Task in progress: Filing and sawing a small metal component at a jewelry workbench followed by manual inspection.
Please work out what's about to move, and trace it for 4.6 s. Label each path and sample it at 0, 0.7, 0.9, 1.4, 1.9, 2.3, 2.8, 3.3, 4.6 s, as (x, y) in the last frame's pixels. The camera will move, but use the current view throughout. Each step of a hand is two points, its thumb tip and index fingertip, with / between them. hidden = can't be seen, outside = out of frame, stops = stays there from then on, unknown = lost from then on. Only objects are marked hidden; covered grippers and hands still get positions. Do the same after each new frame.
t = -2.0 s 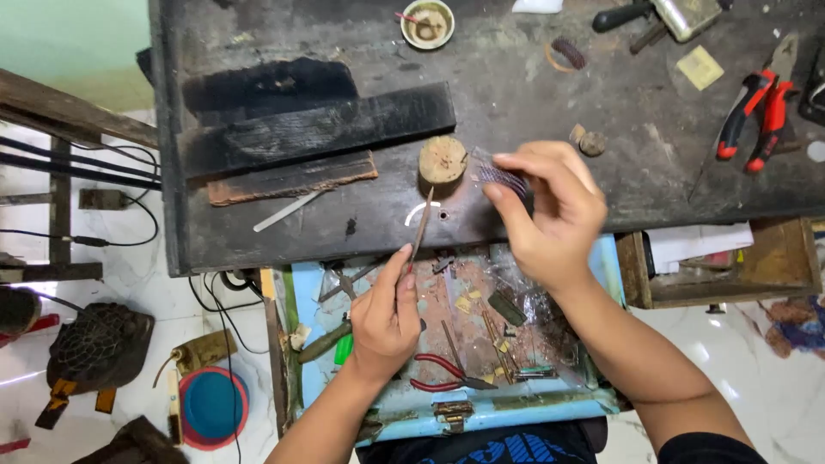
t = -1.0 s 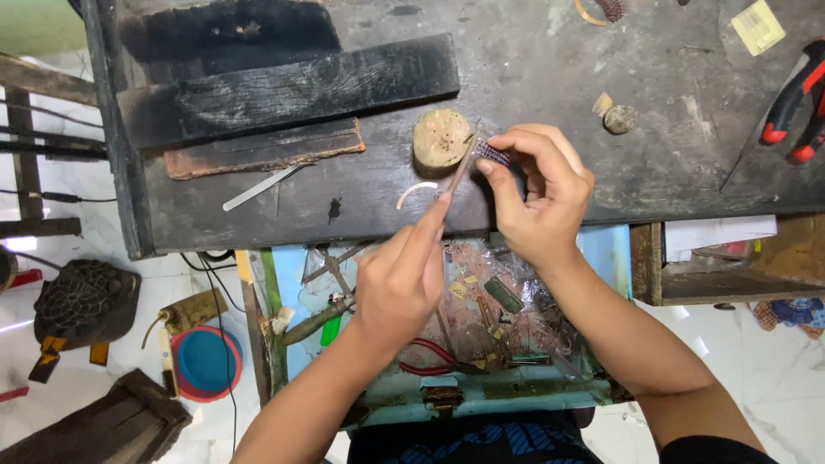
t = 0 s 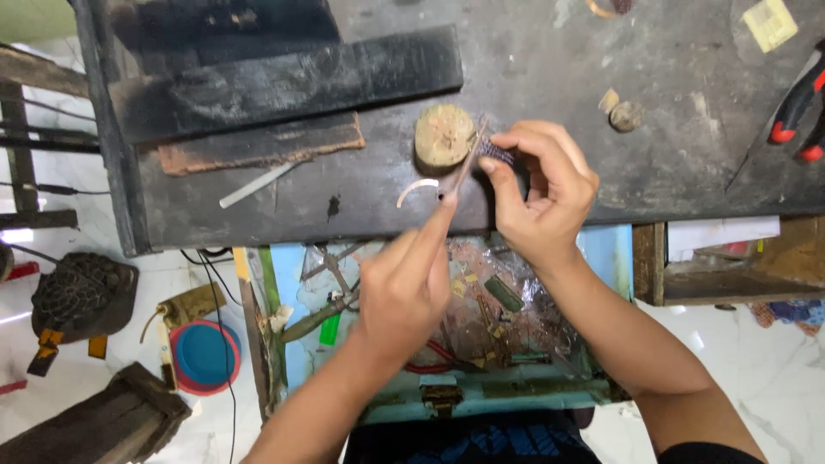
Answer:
red-handled needle file: (460, 174) (473, 152) (461, 176) (459, 177) (462, 175) (463, 177) (460, 184) (459, 182) (341, 204)
left hand: (430, 234)/(456, 201) (441, 205)/(466, 176) (428, 229)/(458, 197) (426, 235)/(456, 203) (434, 229)/(456, 193) (436, 222)/(461, 190) (432, 233)/(458, 197) (432, 237)/(458, 204) (341, 245)/(327, 215)

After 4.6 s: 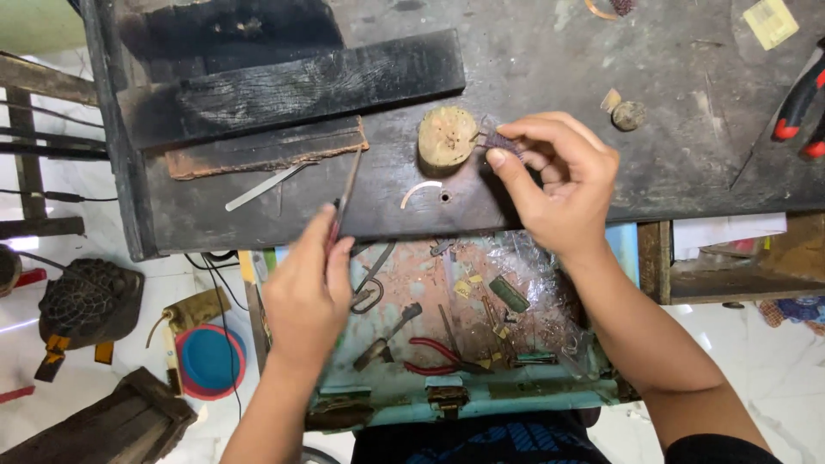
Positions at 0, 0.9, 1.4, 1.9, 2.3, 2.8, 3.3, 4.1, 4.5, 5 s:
red-handled needle file: (344, 202) (325, 195) stops
jeweler's saw: hidden (358, 264) (480, 146) (483, 148) (475, 142) (479, 146) (478, 148) (473, 186) (410, 156) (415, 161)
dark curved metal lattice piece: (500, 143) (485, 129) stops
left hand: (344, 243)/(330, 213) (363, 394)/(380, 328) (457, 257)/(441, 196) (463, 266)/(447, 201) (460, 262)/(442, 198) (461, 265)/(447, 199) (456, 274)/(443, 203) (456, 306)/(434, 236) (434, 268)/(430, 216) (444, 261)/(441, 209)
right hand: (493, 148)/(502, 132) (474, 135)/(482, 117) stops

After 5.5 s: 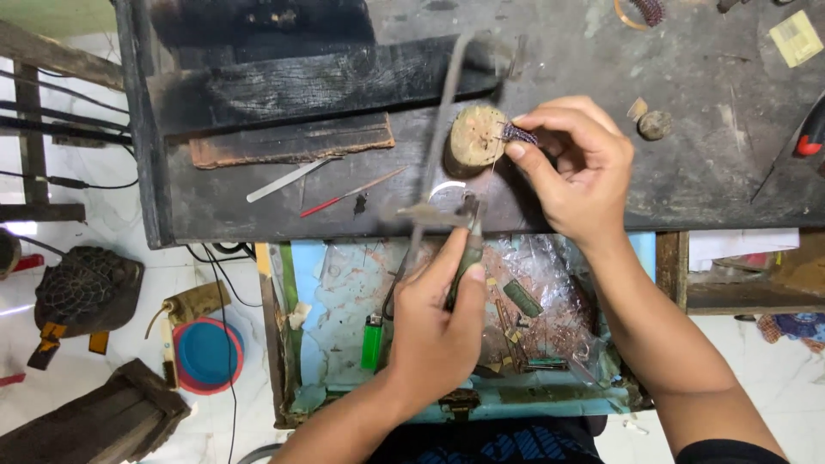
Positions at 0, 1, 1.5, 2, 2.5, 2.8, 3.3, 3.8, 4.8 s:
red-handled needle file: (352, 192) (352, 192) (352, 192) (331, 204) (356, 242) (413, 238) (451, 189) (471, 186) (472, 188)
jeweler's saw: (454, 157) (408, 297) (484, 305) stops
dark curved metal lattice piece: (518, 134) (549, 127) (574, 207) (556, 222) (517, 176) (504, 160) stops
left hand: (473, 268)/(480, 222) (393, 378)/(400, 341) (371, 306)/(375, 292) (302, 216)/(299, 214) (341, 269)/(344, 255) (396, 262)/(405, 241) (433, 236)/(454, 204) (446, 236)/(469, 208) (449, 244)/(471, 209)
right hand: (510, 138)/(518, 125) (549, 130)/(556, 117) (566, 210)/(579, 194) (557, 222)/(558, 216) (506, 185)/(515, 160) (492, 165)/(499, 152) stops

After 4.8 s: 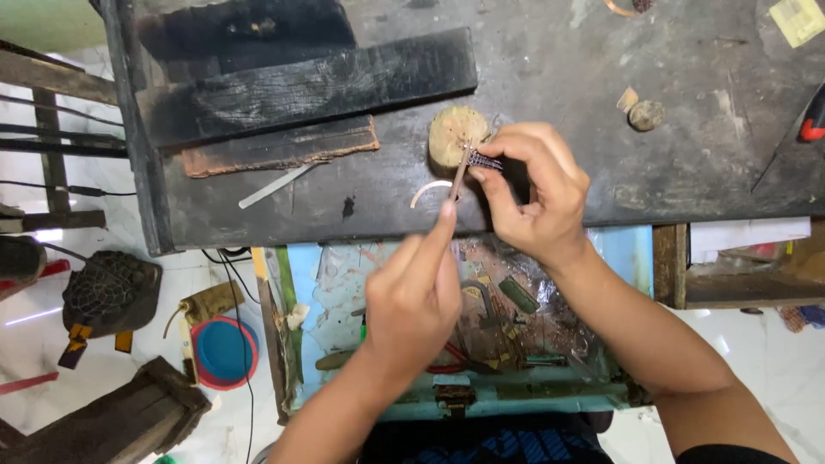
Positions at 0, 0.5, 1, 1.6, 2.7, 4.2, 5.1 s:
red-handled needle file: (455, 189) (455, 188) (460, 172) (455, 193) (456, 189) (451, 190) (429, 217)
dark curved metal lattice piece: (485, 161) (485, 159) (483, 161) (485, 160) (485, 161) (484, 159) (527, 211)
left hand: (436, 246)/(455, 210) (435, 246)/(452, 210) (442, 223)/(460, 186) (441, 241)/(460, 208) (445, 238)/(455, 205) (438, 230)/(455, 196) (417, 224)/(423, 193)
right hand: (473, 160)/(483, 152) (473, 159)/(484, 151) (474, 159)/(485, 151) (473, 157)/(483, 149) (477, 162)/(486, 149) (477, 161)/(484, 147) (524, 207)/(521, 197)

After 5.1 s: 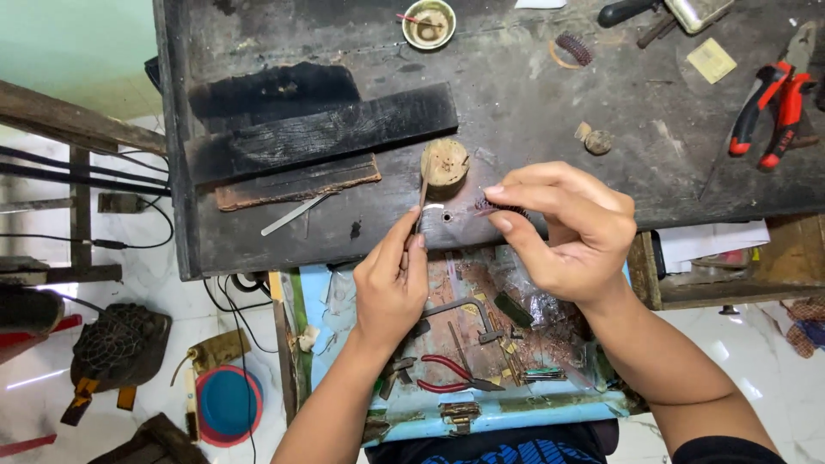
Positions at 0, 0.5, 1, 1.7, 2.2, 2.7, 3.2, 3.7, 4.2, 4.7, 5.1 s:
red-handled needle file: (420, 213) (419, 217) (372, 217) stops
dark curved metal lattice piece: (496, 206) (480, 234) (477, 249) (496, 207) (491, 230) (485, 271) (492, 273) (475, 274) (474, 275) (484, 277) (481, 277)
curved copper strip: (431, 206) (431, 206) (431, 206) (431, 206) (448, 236) (484, 299) (484, 304) (473, 300) (469, 304) (483, 303) (479, 300)
left hand: (414, 239)/(419, 212) (417, 236)/(418, 205) (370, 228)/(368, 209) (409, 238)/(410, 225) (415, 214)/(407, 219) (439, 328)/(468, 284) (446, 348)/(469, 297) (419, 308)/(459, 301) (416, 318)/(455, 301) (446, 314)/(467, 297) (447, 301)/(462, 295)
right hand: (494, 203)/(490, 195) (481, 237)/(478, 238) (492, 247)/(483, 246) (507, 208)/(505, 194) (492, 240)/(494, 221) (484, 276)/(491, 268) (506, 269)/(511, 290) (489, 282)/(504, 287) (491, 278)/(503, 289) (502, 281)/(513, 288) (492, 278)/(499, 290)

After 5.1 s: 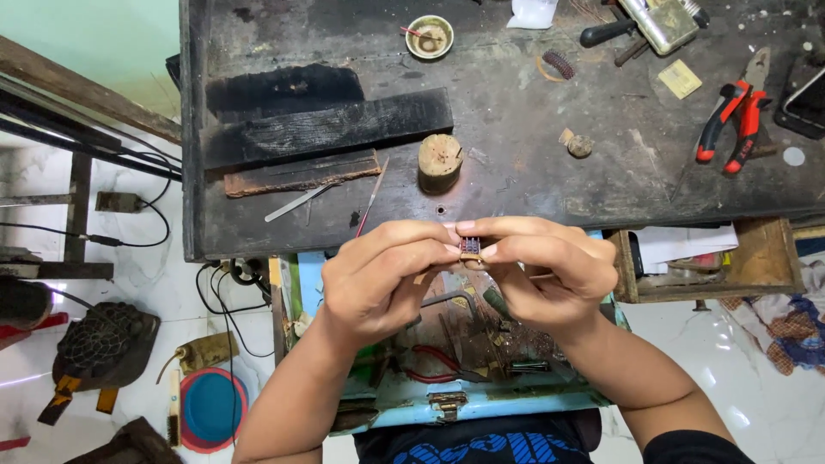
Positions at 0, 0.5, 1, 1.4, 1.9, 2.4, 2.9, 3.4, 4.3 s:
dark curved metal lattice piece: (470, 244) (448, 229) (475, 241) (478, 247) (478, 246) (469, 229) (483, 245) stops
curved copper strip: (468, 256) (445, 243) (470, 254) (474, 260) (472, 260) (458, 248) (478, 257) (472, 257) (470, 256)
left hand: (440, 258)/(454, 253) (411, 244)/(426, 242) (452, 260)/(456, 252) (448, 262)/(459, 256) (435, 263)/(459, 255) (427, 258)/(444, 249) (440, 266)/(463, 255) stops
right hand: (481, 245)/(487, 254) (455, 228)/(456, 239) (488, 234)/(494, 252) (493, 239)/(500, 256) (492, 242)/(504, 258) (473, 228)/(482, 210) (485, 246)/(505, 229) (492, 241)/(509, 240) (473, 246)/(495, 253)

